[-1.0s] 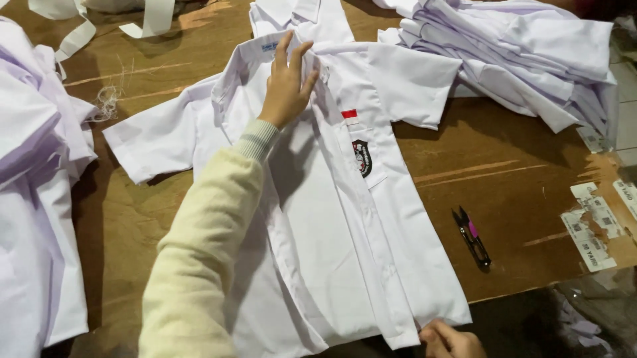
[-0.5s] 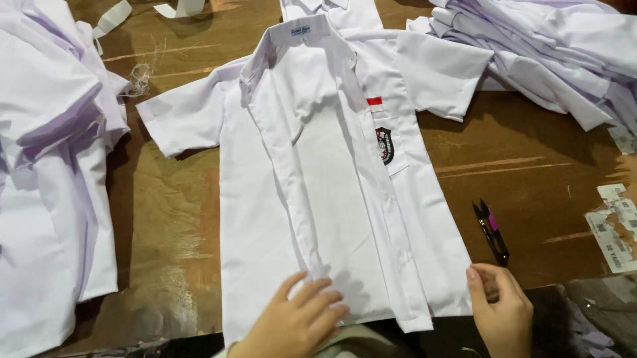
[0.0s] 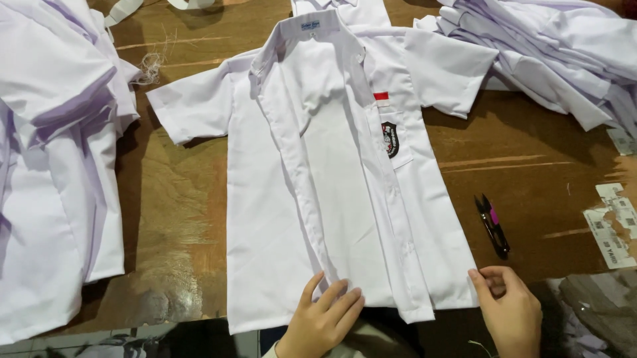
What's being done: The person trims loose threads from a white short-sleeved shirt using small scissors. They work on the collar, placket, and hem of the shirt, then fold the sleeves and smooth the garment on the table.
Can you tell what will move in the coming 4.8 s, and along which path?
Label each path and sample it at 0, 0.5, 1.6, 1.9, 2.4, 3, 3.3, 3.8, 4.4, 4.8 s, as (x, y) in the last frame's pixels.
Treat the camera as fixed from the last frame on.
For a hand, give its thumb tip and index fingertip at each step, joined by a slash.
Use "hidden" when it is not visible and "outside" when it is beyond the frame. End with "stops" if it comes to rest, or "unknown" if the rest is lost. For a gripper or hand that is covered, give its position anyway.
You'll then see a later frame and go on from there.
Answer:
white short-sleeved shirt with pocket badge: (335, 173) (339, 173) (336, 180) (331, 175) (328, 173) (329, 173) (329, 173) (324, 169) stops
left hand: (356, 295)/(357, 302) (356, 299)/(364, 303) (312, 123)/(315, 109) (315, 135)/(311, 110) (316, 138)/(313, 110) (315, 137)/(314, 111) (304, 124)/(306, 102) (267, 111)/(271, 101) (268, 112)/(275, 106) (271, 114)/(279, 108)
right hand: (473, 273)/(481, 281) (479, 275)/(483, 278) (360, 114)/(364, 94) (361, 101)/(363, 85) (379, 99)/(372, 77) (380, 89)/(380, 78) (377, 86)/(375, 83) (407, 77)/(397, 78) (369, 107)/(373, 103) (369, 115)/(373, 111)

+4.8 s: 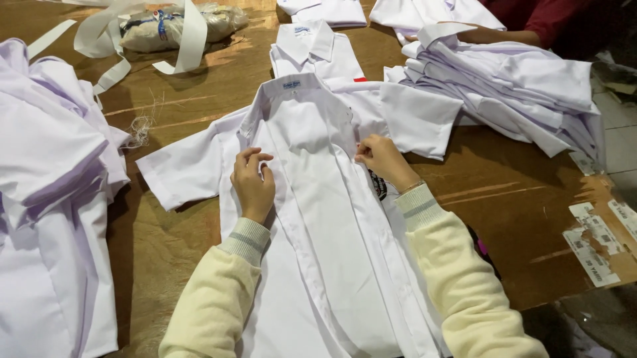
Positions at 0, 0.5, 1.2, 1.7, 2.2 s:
small black and pink thread scissors: (482, 250) (480, 245) (478, 239) (374, 145) (373, 153)
left hand: (263, 168)/(270, 162) (307, 177)/(316, 170) (360, 165)/(355, 162) (358, 163)/(355, 158) (354, 159)/(351, 157)
right hand: (355, 159)/(359, 155) (418, 198)/(419, 182) (473, 248)/(488, 250) (372, 154)/(375, 145) (371, 157)/(373, 149)

